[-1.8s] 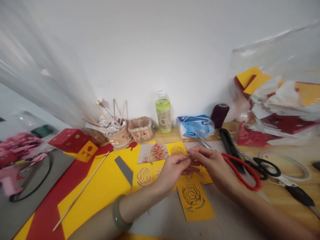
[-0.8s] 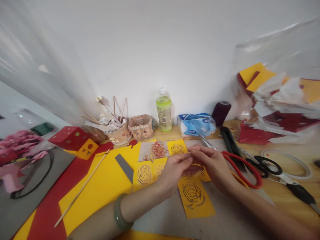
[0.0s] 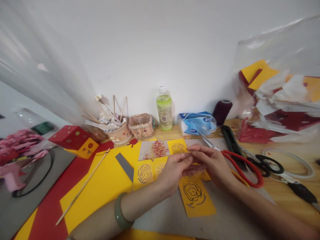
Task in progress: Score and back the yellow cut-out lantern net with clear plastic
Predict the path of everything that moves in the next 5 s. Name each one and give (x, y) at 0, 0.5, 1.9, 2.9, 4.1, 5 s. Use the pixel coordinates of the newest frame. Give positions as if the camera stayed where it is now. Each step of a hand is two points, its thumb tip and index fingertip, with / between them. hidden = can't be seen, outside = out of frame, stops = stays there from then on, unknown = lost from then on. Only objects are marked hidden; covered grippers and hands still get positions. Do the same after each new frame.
small clear plastic square: (194, 165) (194, 165) (192, 154) (192, 155) (171, 146) (185, 156)
left hand: (197, 157)/(202, 156) (197, 156)/(202, 156) (185, 151)/(195, 143) (185, 154)/(195, 145) (168, 134)/(173, 136) (184, 144)/(191, 147)
right hand: (190, 150)/(187, 151) (189, 151)/(187, 153) (193, 149)/(190, 152) (193, 149)/(192, 155) (202, 148)/(203, 153) (191, 150)/(192, 148)

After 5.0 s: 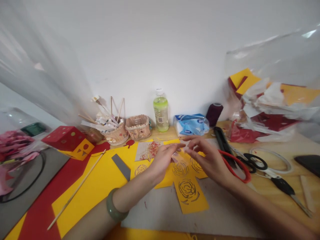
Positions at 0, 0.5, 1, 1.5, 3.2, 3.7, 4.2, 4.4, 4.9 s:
small clear plastic square: (181, 154) (178, 155) (179, 154) (174, 146) (178, 150) (178, 150) (175, 145) (175, 146) (165, 138)
left hand: (180, 143)/(187, 146) (179, 144)/(187, 147) (178, 144)/(184, 146) (174, 139)/(176, 140) (180, 144)/(182, 142) (179, 144)/(182, 143) (177, 136)/(176, 136) (178, 138)/(176, 139) (161, 135)/(164, 137)
right hand: (186, 148)/(187, 147) (184, 151)/(188, 156) (188, 152)/(191, 157) outside outside/(308, 24) unknown

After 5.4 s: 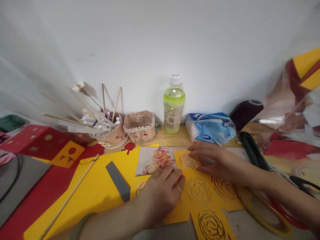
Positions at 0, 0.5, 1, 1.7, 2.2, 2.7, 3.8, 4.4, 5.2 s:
right hand: (197, 166)/(189, 156) (194, 165)/(183, 156) (194, 165)/(183, 157) (193, 165)/(182, 158) (214, 147)/(202, 144) (207, 155)/(199, 153) (194, 145)/(189, 146) (193, 154)/(196, 152) (193, 156)/(195, 155)

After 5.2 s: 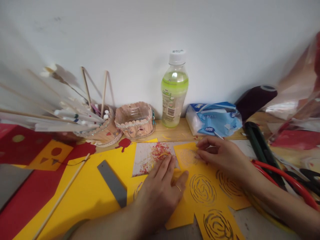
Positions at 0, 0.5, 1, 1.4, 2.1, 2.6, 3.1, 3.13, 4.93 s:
left hand: (181, 183)/(185, 172) (183, 185)/(186, 173) (181, 185)/(186, 173) (182, 185)/(187, 173) (185, 187)/(189, 177) (187, 199)/(189, 186) (187, 198)/(189, 185) (187, 198)/(189, 185) (179, 167)/(186, 164)
right hand: (196, 152)/(198, 150) (198, 151)/(196, 149) (200, 150)/(198, 149) (200, 151)/(197, 150) (204, 152)/(193, 157) (187, 166)/(188, 166) (185, 163)/(186, 163) (185, 163)/(186, 163) unknown

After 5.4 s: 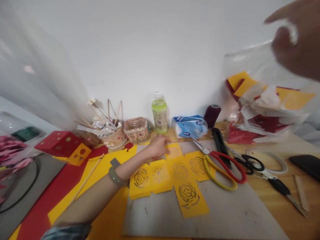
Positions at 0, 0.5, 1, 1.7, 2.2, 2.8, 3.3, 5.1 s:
yellow cut-out lantern net: (180, 171) (180, 167) (179, 166) (178, 164) (176, 163) (167, 166) (167, 166) (171, 162)
small clear plastic square: (174, 151) (177, 145) (176, 145) (176, 143) (174, 143) (165, 147) stops
left hand: (168, 153)/(171, 144) (175, 145)/(177, 141) (176, 144)/(175, 140) (171, 140)/(172, 140) (162, 158)/(165, 154) (153, 155)/(157, 151) (162, 185)/(164, 164) (154, 182)/(159, 170)

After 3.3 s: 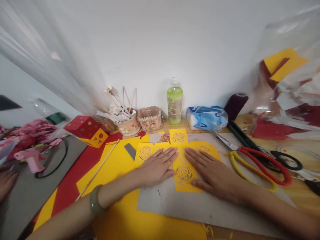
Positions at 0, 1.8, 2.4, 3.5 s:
yellow cut-out lantern net: (181, 156) (188, 151) (184, 154) (190, 149)
small clear plastic square: (178, 137) (180, 135) (178, 136) (187, 134)
left hand: (176, 173)/(178, 154) (169, 168)/(175, 158) (187, 180)/(184, 158) (187, 173)/(200, 159)

